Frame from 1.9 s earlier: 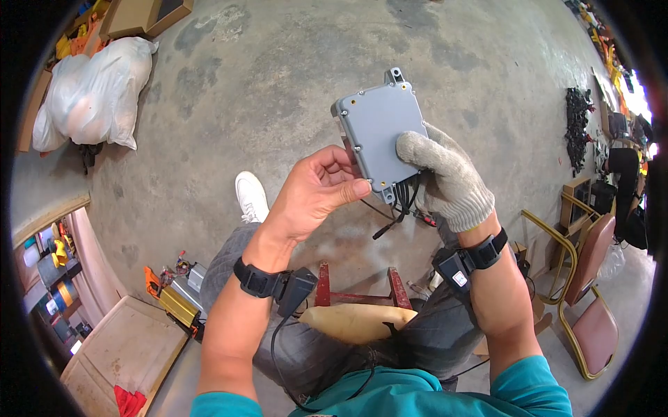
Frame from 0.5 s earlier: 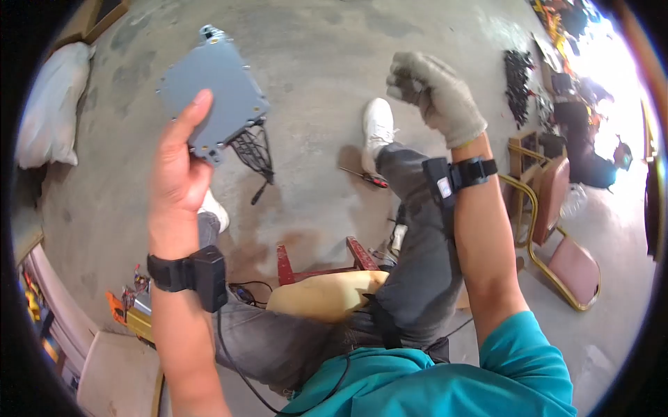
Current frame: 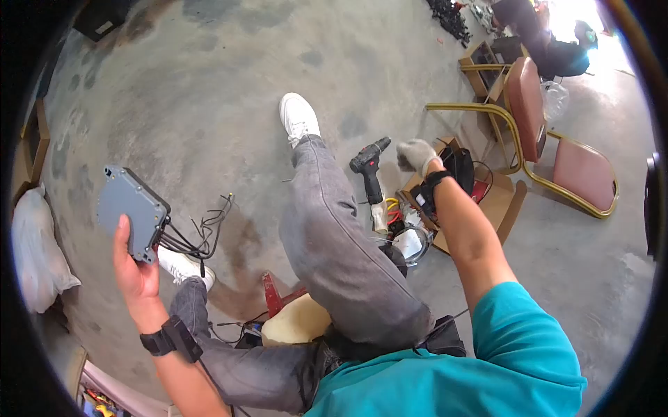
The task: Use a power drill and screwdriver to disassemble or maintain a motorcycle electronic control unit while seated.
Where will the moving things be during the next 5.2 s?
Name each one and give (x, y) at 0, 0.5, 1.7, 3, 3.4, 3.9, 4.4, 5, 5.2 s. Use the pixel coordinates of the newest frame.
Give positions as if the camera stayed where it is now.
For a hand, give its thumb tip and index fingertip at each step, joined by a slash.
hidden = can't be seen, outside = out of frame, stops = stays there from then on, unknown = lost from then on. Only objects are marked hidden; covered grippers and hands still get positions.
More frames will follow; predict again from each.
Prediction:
gray electronic control unit with black wires: (133, 212) (165, 198) (108, 210) (116, 205) stops
black and red cordless drill: (368, 162) (368, 160) (126, 84) (149, 94) (156, 112) (142, 126) (139, 120) (143, 146) (144, 145)
left hand: (118, 220)/(126, 205) (150, 200)/(157, 191) (99, 221)/(110, 196) (107, 210)/(117, 189) (104, 212)/(115, 191) (103, 214)/(114, 192) (103, 214)/(114, 194) (111, 210)/(114, 201) (113, 208)/(115, 199)
right hand: (395, 145)/(396, 155) (361, 177)/(375, 169) (127, 159)/(126, 117) (153, 150)/(146, 118) (154, 173)/(149, 141) (146, 185)/(138, 154) (140, 177)/(139, 148) (155, 189)/(141, 162) (160, 190)/(143, 163)

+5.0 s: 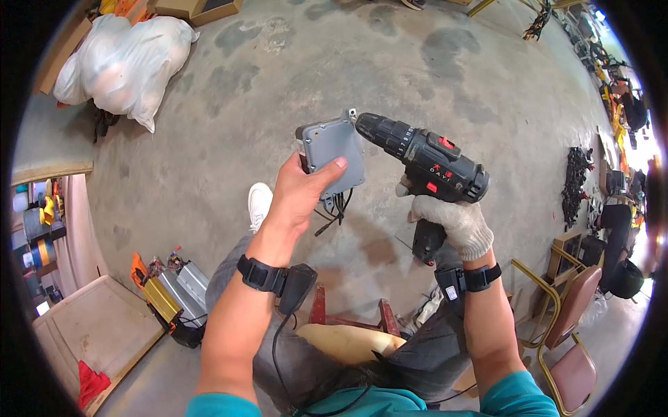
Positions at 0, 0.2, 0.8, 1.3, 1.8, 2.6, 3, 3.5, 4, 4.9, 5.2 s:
right hand: (416, 201)/(410, 169) (417, 205)/(410, 171) (415, 207)/(408, 173) (415, 206)/(409, 173) (410, 207)/(411, 177) (407, 212)/(402, 182) (408, 211)/(403, 185) (408, 210)/(402, 180) (406, 211)/(402, 185) (408, 211)/(401, 179) (408, 211)/(402, 179)

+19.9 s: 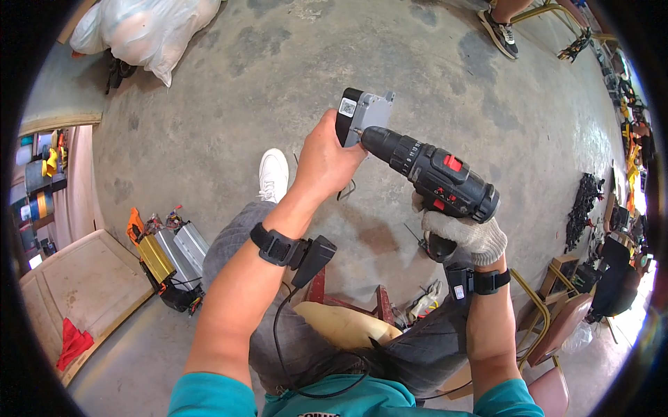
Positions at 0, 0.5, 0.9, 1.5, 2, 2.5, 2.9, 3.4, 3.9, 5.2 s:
gray electronic control unit with black wires: (362, 120) (362, 120) (362, 120) (363, 120) (363, 122) (379, 143) (398, 162) (403, 173) (404, 176) (407, 154)
black and red cordless drill: (439, 183) (439, 183) (439, 182) (438, 182) (436, 183) (473, 160) (471, 160) (467, 164) (466, 164) (469, 159)
left hand: (365, 144)/(349, 129) (365, 145)/(350, 128) (363, 146)/(350, 130) (360, 147)/(350, 129) (361, 149)/(350, 129) (373, 157)/(355, 135) (386, 180)/(376, 154) (399, 169)/(387, 150) (397, 154)/(393, 142) (398, 147)/(397, 127)
right hand: (425, 221)/(421, 190) (424, 222)/(422, 188) (424, 220)/(420, 187) (423, 221)/(421, 188) (424, 220)/(420, 189) (445, 193)/(445, 161) (447, 188)/(450, 153) (444, 193)/(444, 152) (445, 198)/(439, 156) (444, 193)/(443, 147)

